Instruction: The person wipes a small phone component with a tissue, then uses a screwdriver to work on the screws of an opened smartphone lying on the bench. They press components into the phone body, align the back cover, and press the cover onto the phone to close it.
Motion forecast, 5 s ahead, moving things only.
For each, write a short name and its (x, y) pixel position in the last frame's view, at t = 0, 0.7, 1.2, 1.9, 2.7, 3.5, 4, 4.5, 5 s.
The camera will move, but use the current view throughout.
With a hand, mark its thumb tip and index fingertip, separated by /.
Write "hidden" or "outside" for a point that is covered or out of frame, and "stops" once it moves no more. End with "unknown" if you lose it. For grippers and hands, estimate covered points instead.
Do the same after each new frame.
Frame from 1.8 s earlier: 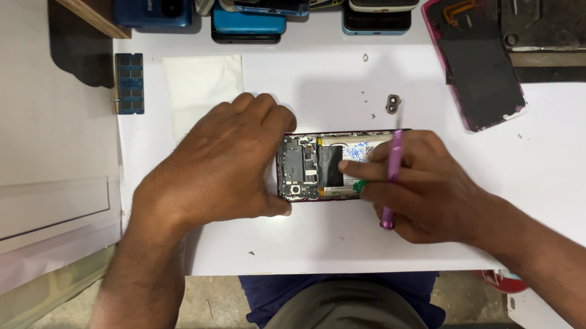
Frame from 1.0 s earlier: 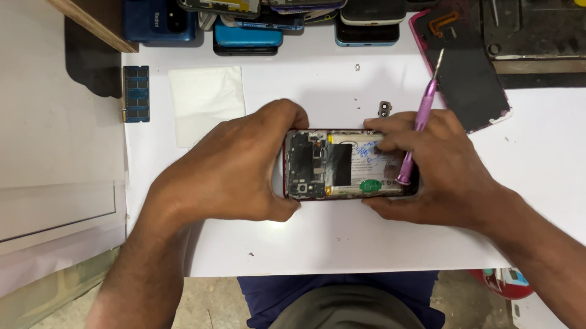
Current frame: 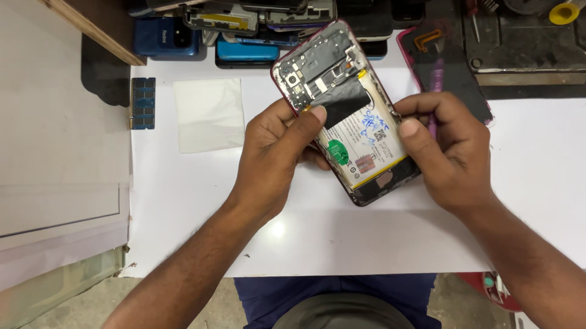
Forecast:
opened red smartphone with exposed battery: (348, 114) (350, 113) (337, 107) (330, 107) (329, 108) (340, 109) (331, 105) (331, 107) (335, 110)
purple precision screwdriver: (437, 87) (414, 130) (428, 117) (438, 109) (431, 111) (439, 109) (443, 105) (442, 105) (433, 115)
left hand: (316, 112)/(332, 115) (333, 127)/(337, 99) (325, 129)/(323, 90) (316, 127)/(315, 89) (312, 126)/(313, 88) (323, 122)/(323, 94) (299, 101)/(311, 94) (297, 102)/(313, 95) (308, 108)/(315, 97)
right hand: (405, 127)/(402, 112) (398, 151)/(391, 140) (443, 126)/(404, 116) (458, 121)/(420, 117) (446, 125)/(414, 122) (451, 119)/(420, 118) (454, 116)/(425, 113) (454, 116)/(424, 113) (445, 125)/(416, 116)

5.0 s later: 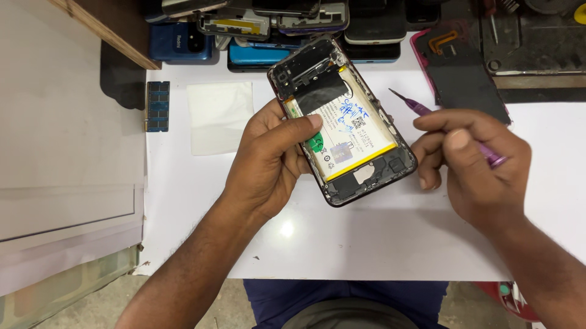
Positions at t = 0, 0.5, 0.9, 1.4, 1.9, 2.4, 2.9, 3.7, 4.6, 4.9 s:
opened red smartphone with exposed battery: (342, 120) (341, 121) (333, 104) (317, 84) (309, 84) (311, 84) (309, 87) (320, 92) (355, 121) (357, 121)
purple precision screwdriver: (445, 126) (420, 107) (435, 91) (452, 85) (424, 101) (418, 107) (405, 98) (419, 110) (419, 132) (420, 132)
left hand: (313, 118)/(321, 105) (308, 111)/(324, 103) (303, 102)/(311, 86) (302, 108)/(296, 69) (305, 119)/(289, 74) (305, 121)/(292, 75) (302, 122)/(291, 78) (311, 128)/(302, 84) (343, 150)/(342, 101) (344, 150)/(343, 101)
right hand: (457, 137)/(427, 126) (376, 169)/(391, 124) (378, 174)/(397, 115) (404, 159)/(411, 105) (376, 165)/(404, 101) (408, 144)/(400, 107) (448, 132)/(405, 111) (423, 138)/(403, 117) (386, 148)/(387, 126) (388, 147)/(388, 128)

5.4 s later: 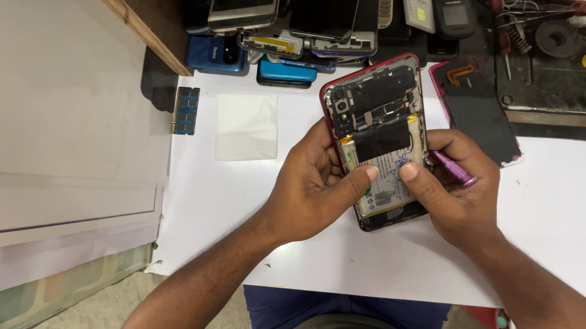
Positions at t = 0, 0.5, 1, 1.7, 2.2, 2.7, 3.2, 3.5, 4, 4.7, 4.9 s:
opened red smartphone with exposed battery: (381, 143) (381, 142) (380, 142) (378, 144) (374, 146) (375, 146) (374, 146) (371, 148) (308, 163) (327, 207) (346, 204)
purple precision screwdriver: (442, 158) (442, 157) (443, 158) (439, 158) (436, 160) (436, 161) (435, 160) (437, 151) (452, 129) (440, 131) (443, 123)
left hand: (370, 171)/(370, 121) (370, 168)/(370, 121) (368, 170)/(368, 121) (365, 162)/(367, 119) (357, 151)/(366, 116) (361, 162)/(364, 119) (357, 165)/(361, 123) (350, 158)/(353, 121) (281, 147)/(293, 143) (297, 202)/(313, 204) (318, 203)/(334, 198)
right hand: (408, 169)/(409, 151) (410, 168)/(409, 150) (409, 170)/(408, 151) (404, 171)/(405, 152) (401, 173)/(404, 153) (402, 174)/(403, 153) (403, 171)/(402, 152) (423, 161)/(408, 141) (445, 161)/(432, 143) (440, 162)/(438, 143) (393, 218)/(412, 159)

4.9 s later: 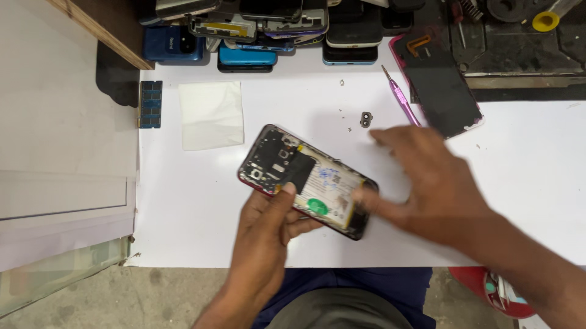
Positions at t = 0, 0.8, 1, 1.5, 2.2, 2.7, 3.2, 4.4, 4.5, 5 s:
opened red smartphone with exposed battery: (308, 182) (339, 165) stops
tiny silver metal bracket: (342, 82) (342, 82) (342, 82) (342, 82) (342, 82) (341, 85) (329, 116) (332, 124) stops
left hand: (288, 185)/(305, 180) (321, 223)/(328, 198) (297, 225)/(302, 205) (299, 151)/(299, 140) (288, 99)/(289, 96) (289, 99)/(288, 96) (327, 119)/(328, 122) (332, 121)/(336, 129) (331, 122)/(337, 128) (331, 121)/(331, 125)
right hand: (361, 194)/(375, 135) (357, 210)/(372, 143) (358, 208)/(375, 142) (377, 159)/(381, 122) (372, 137)/(370, 118) (349, 87)/(347, 81) (340, 123)/(342, 118) (347, 128)/(351, 118) (348, 128)/(352, 118) (355, 127)/(350, 126)

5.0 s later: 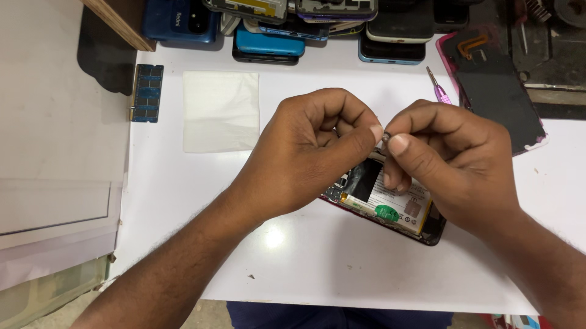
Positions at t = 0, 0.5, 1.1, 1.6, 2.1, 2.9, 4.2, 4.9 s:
left hand: (375, 134)/(371, 138) (373, 134)/(368, 138) (380, 128)/(377, 137) (389, 134)/(384, 137) (386, 134)/(382, 141) (382, 129)/(383, 139) (385, 134)/(378, 147) (382, 129)/(376, 146)
right hand: (397, 142)/(389, 140) (394, 141)/(384, 139) (397, 133)/(398, 133) (400, 138)/(404, 127) (400, 140)/(404, 129) (401, 143)/(403, 130) (402, 141)/(396, 133) (400, 140)/(397, 134)

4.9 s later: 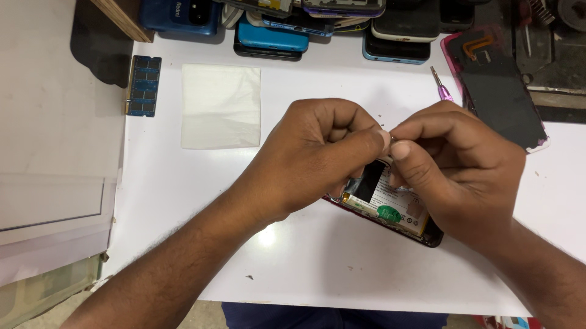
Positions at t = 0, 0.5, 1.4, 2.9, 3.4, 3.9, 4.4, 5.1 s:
left hand: (382, 138)/(376, 153) (382, 137)/(376, 152) (390, 131)/(377, 144) (336, 74)/(333, 75) (335, 77)/(333, 76) stops
right hand: (399, 148)/(396, 142) (402, 145)/(394, 142) (405, 137)/(403, 130) (376, 175)/(353, 170) (363, 187)/(343, 181) (379, 173)/(352, 175) (367, 186)/(348, 182) (364, 189)/(346, 181)

